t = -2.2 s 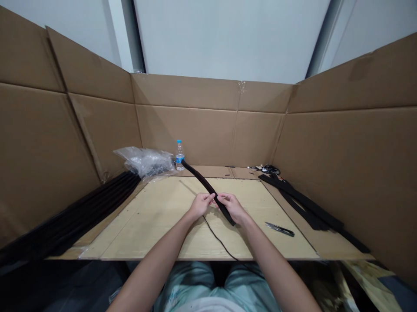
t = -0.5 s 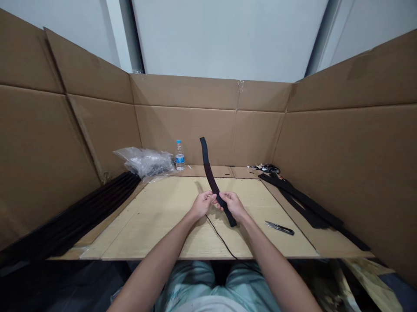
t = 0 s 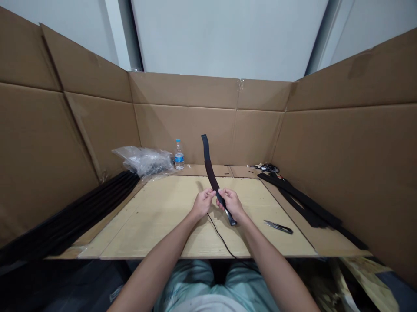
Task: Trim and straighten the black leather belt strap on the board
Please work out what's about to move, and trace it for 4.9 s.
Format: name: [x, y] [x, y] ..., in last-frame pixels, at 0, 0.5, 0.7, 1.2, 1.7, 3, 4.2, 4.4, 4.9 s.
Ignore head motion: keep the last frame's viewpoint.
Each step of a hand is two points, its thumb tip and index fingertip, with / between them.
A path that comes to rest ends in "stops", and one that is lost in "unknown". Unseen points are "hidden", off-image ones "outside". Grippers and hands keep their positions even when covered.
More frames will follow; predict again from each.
black strap with maroon wrapped middle: [212, 179] [206, 177] [206, 179] [206, 181] [207, 180] [205, 181] [210, 179] [205, 182] [203, 184]
thin dark cord: [220, 237] [219, 236] [218, 235] [218, 234] [219, 234] [218, 236] [236, 229] [235, 230] [234, 232]
left hand: [219, 191]/[216, 197] [216, 191]/[209, 196] [217, 194]/[213, 195] [217, 197]/[216, 197] [217, 195]/[215, 197] [217, 200]/[215, 198] [217, 192]/[215, 188] [218, 193]/[213, 191] [218, 194]/[214, 192]
right hand: [218, 189]/[220, 197] [215, 194]/[215, 194] [213, 196]/[213, 197] [215, 196]/[218, 197] [218, 190]/[215, 200] [213, 201]/[215, 200] [219, 193]/[222, 197] [217, 197]/[218, 199] [217, 198]/[216, 201]

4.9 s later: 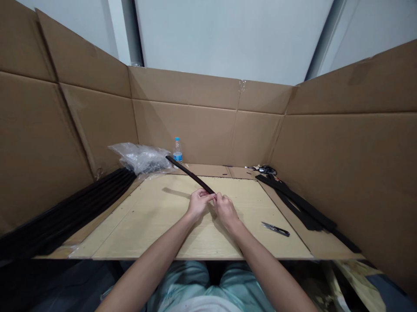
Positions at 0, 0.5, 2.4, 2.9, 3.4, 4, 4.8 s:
black strap with maroon wrapped middle: [202, 184] [202, 186] hidden hidden hidden [211, 188] [204, 189]
plain black strap: hidden hidden hidden hidden [291, 201] [290, 196] [221, 215]
thin dark cord: [232, 234] [231, 236] [269, 213] [233, 217] [230, 214] [225, 208] hidden
right hand: [215, 199]/[214, 201] [212, 200]/[210, 197] [414, 257]/[408, 267] [370, 269]/[377, 286] [292, 206]/[292, 203] [284, 196]/[288, 200] [216, 213]/[218, 214]

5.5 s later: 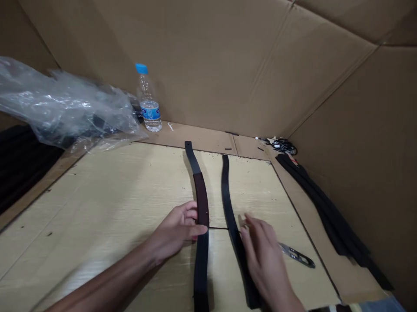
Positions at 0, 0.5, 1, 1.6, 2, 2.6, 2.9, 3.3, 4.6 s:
black strap with maroon wrapped middle: [203, 211] [202, 210] [201, 210] [199, 208] [200, 210] [201, 211] [202, 212] [202, 212] [207, 198]
black-handled thread snips: [295, 255] [296, 253] [237, 271] [219, 251] [215, 241] [218, 239] [217, 237] [218, 237] [247, 215]
thin dark cord: [219, 229] [242, 250] stops
left hand: [211, 228]/[209, 211] [207, 229]/[206, 218] [208, 229]/[207, 215] [208, 226]/[204, 214] [209, 227]/[205, 214] [210, 228]/[206, 215] [212, 230]/[207, 217] [212, 229]/[208, 216] [201, 232]/[204, 209]
right hand: [247, 232]/[245, 217] [302, 262]/[297, 249] [234, 279]/[236, 270] [215, 251]/[213, 268] [213, 241]/[213, 258] [212, 237]/[215, 259] [213, 237]/[220, 262] [214, 237]/[217, 260] [221, 213]/[227, 214]

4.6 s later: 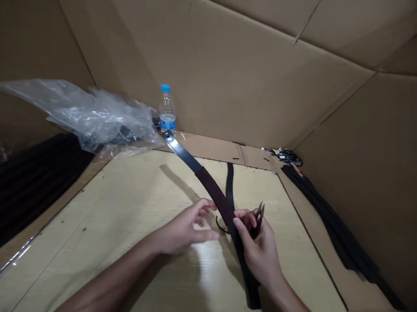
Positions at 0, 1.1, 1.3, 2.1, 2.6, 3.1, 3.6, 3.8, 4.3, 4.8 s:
black strap with maroon wrapped middle: [222, 204] [218, 217] [218, 216] [212, 215] stops
black-handled thread snips: [258, 221] [252, 205] [249, 204] [242, 216] stops
left hand: [217, 235]/[218, 214] [236, 230]/[235, 215] [236, 228]/[236, 214] [229, 221]/[226, 214] stops
right hand: [235, 218]/[239, 219] [243, 215]/[247, 214] [241, 215]/[246, 214] [242, 220]/[239, 216] [243, 221]/[236, 205] [244, 222]/[236, 209] stops

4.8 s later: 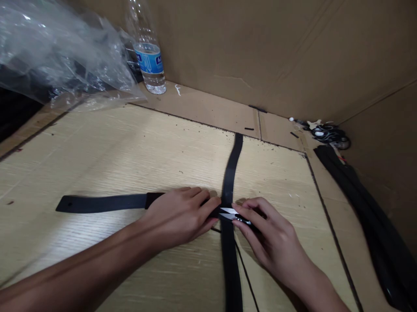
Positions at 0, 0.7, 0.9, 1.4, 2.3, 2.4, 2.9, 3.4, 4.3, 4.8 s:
right hand: [242, 223]/[232, 208] [241, 221]/[230, 210] [241, 221]/[231, 211] [243, 222]/[232, 213] [237, 220]/[230, 217] [236, 220]/[230, 218] [238, 222]/[230, 214] [237, 221]/[231, 213] [239, 223]/[231, 217] [235, 223]/[228, 217]

